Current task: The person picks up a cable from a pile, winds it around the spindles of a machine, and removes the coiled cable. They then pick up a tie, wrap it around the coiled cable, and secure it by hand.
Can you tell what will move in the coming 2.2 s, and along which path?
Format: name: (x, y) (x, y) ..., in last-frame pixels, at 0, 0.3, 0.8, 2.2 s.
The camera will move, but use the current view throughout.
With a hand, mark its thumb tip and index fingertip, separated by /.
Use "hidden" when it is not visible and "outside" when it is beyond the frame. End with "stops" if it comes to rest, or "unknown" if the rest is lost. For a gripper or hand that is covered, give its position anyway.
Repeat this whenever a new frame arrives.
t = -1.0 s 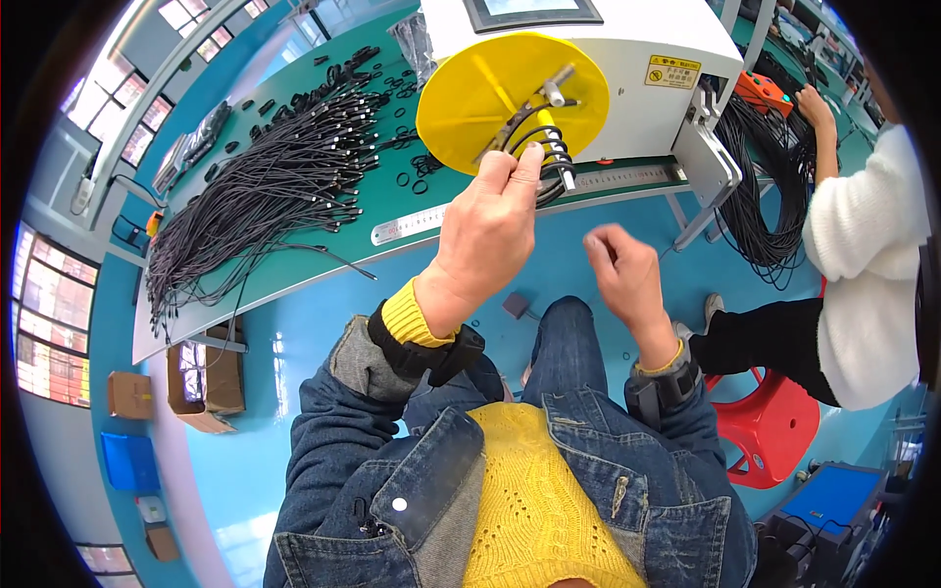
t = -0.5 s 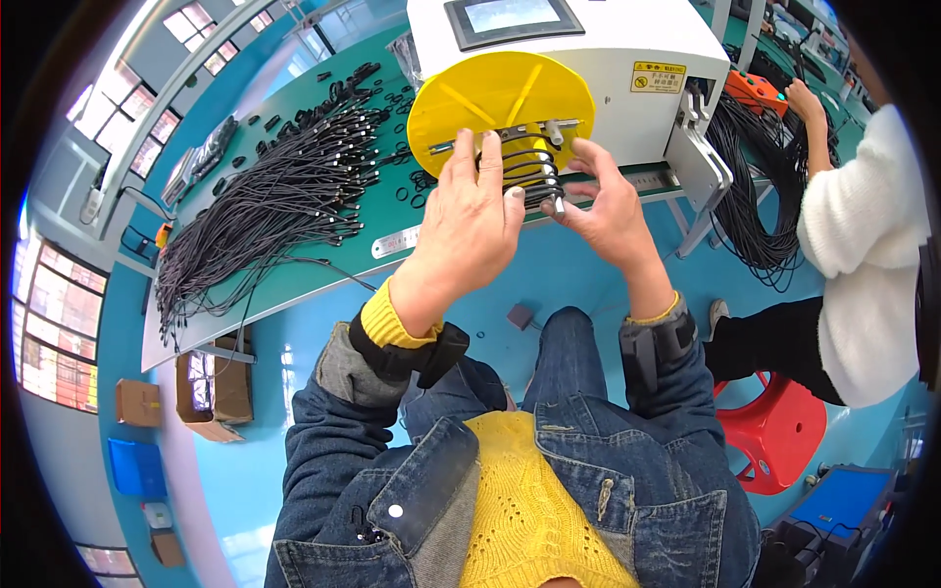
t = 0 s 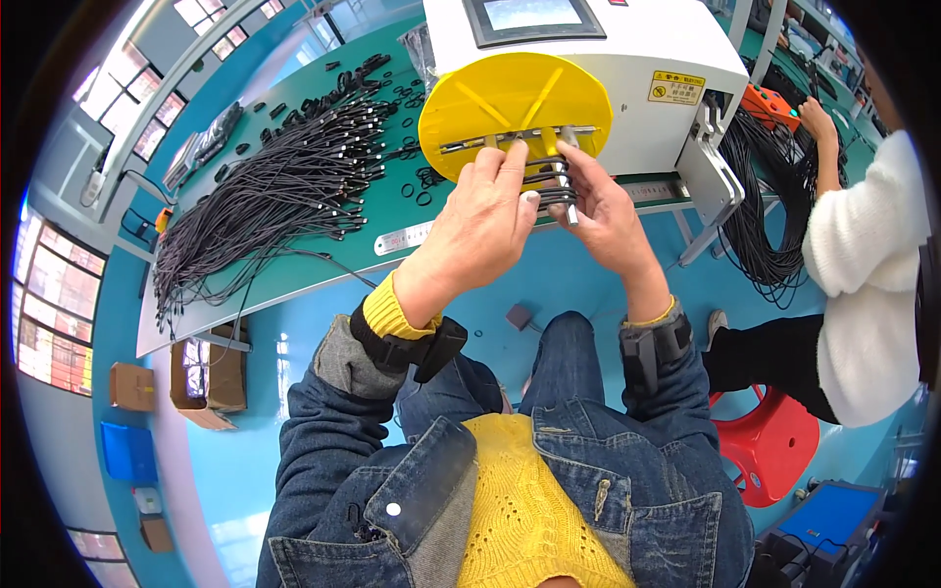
coiled black cable: (544, 182) (554, 196) (556, 287) (482, 369)
left hand: (531, 201)/(518, 161) (542, 214)/(529, 201) (541, 305)/(529, 293) (500, 371)/(503, 384)
right hand: (545, 219)/(558, 152) (549, 206)/(571, 181) (556, 285)/(570, 269) (483, 363)/(486, 349)

